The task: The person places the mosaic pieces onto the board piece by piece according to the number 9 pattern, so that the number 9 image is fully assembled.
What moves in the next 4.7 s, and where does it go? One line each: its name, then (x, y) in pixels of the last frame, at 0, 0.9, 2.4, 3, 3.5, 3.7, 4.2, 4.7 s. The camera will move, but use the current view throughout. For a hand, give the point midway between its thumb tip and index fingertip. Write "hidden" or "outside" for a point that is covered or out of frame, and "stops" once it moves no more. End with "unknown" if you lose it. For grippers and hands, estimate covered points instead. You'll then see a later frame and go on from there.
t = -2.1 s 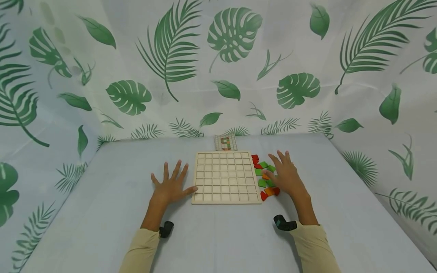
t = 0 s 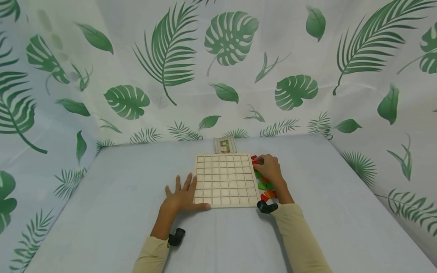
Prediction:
red quarter-circle mosaic piece: (255, 162) (256, 162) (256, 158) (254, 159) (245, 161) (241, 161) (233, 162) (226, 163)
right hand: (262, 163) (262, 162) (264, 156) (261, 158) (252, 160) (248, 160) (240, 161) (233, 163)

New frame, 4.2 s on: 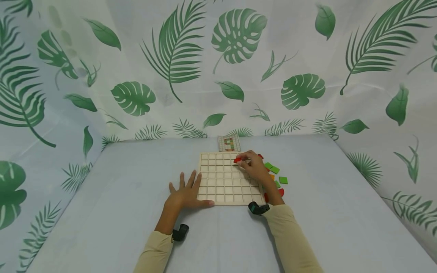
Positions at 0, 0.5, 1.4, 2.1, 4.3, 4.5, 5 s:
red quarter-circle mosaic piece: (238, 160) (230, 162) (223, 161) stops
right hand: (244, 159) (237, 161) (229, 160) stops

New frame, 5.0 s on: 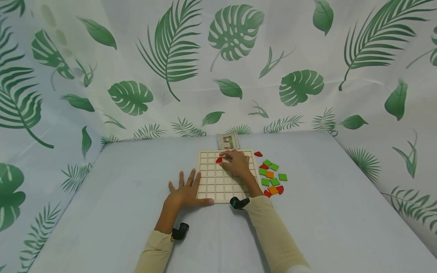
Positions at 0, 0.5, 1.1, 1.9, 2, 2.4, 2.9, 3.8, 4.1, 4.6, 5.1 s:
right hand: (227, 159) (228, 159) (230, 158) (248, 153) (252, 153) (267, 154) (273, 160) stops

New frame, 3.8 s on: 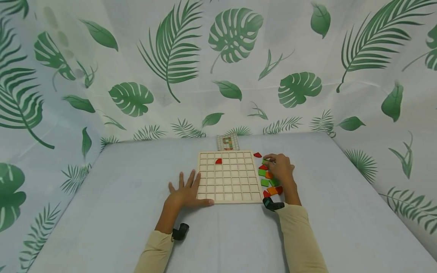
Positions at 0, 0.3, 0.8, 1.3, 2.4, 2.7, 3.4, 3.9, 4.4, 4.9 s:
green square mosaic piece: (266, 162) (266, 162) (266, 161) (266, 161) (264, 159) (263, 158) (253, 159) (245, 161) (239, 161) (233, 160)
right hand: (272, 160) (272, 161) (274, 161) (274, 160) (272, 159) (270, 158) (260, 159) (251, 161) (245, 160) (239, 160)

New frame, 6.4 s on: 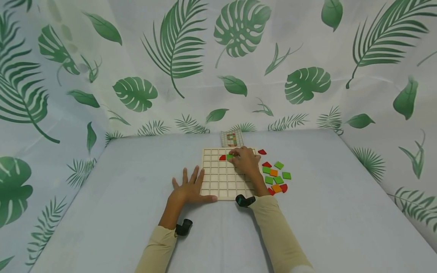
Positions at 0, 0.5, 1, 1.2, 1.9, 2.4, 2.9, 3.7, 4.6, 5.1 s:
right hand: (237, 156) (237, 157) (238, 157) (237, 157) (238, 157) (239, 157) (243, 156) (268, 150) (271, 154) (272, 154)

